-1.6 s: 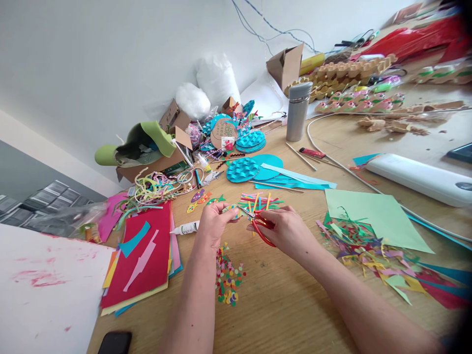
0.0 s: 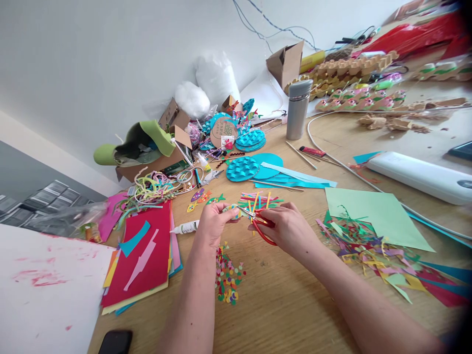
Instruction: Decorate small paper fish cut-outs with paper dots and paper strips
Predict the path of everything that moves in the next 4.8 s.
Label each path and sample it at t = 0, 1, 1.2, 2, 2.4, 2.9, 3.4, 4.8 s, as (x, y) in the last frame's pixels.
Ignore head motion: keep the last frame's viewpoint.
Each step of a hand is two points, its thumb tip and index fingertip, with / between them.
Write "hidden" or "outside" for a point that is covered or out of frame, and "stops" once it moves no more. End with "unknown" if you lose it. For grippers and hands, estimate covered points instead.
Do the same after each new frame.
red-handled scissors: (259, 223) (274, 211) (272, 212) (279, 208) (276, 209) (277, 207) (286, 202) (287, 201)
striped light green paper fish: (237, 210) (244, 211) (250, 215) (254, 210) (253, 212) (252, 211) (259, 212) hidden
left hand: (244, 210)/(239, 211) (248, 209)/(243, 209) (256, 212)/(253, 211) (253, 212)/(247, 211) (253, 211)/(248, 211) (253, 212)/(247, 211) (249, 209)/(257, 210) unknown
right hand: (253, 222)/(259, 226) (254, 213)/(261, 208) (252, 217)/(262, 210) (257, 211)/(266, 205) (256, 215)/(265, 207) (257, 210)/(267, 205) (270, 198)/(272, 205) (268, 197)/(273, 202)

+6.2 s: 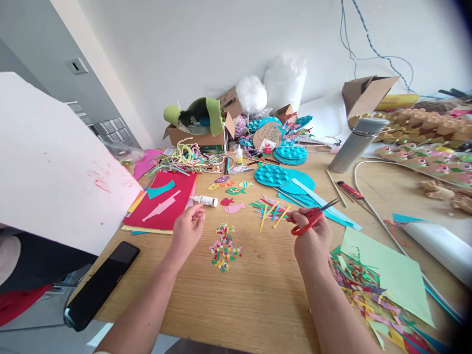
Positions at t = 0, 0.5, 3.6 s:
red-handled scissors: (312, 217) (304, 216) (299, 262)

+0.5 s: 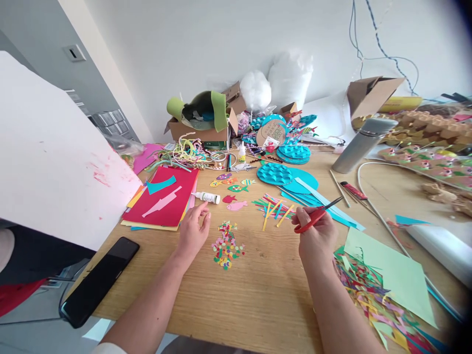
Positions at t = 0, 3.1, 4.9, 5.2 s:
red-handled scissors: (315, 215) (305, 255) stops
red paper fish: (229, 199) (229, 199) (237, 192) (257, 233)
left hand: (207, 214)/(209, 204) (211, 213)/(213, 203) (236, 200)/(238, 192) (251, 237)/(259, 234)

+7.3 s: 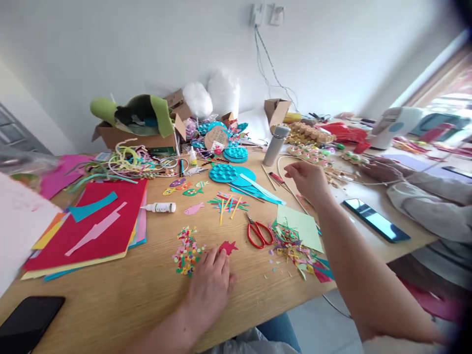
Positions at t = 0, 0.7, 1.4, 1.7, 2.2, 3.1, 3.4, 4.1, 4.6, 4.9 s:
right hand: (287, 168)/(284, 172) (233, 176)/(231, 175) (197, 174)/(199, 175) (209, 166)/(208, 165) (229, 240)/(234, 240) (228, 239)/(233, 242) stops

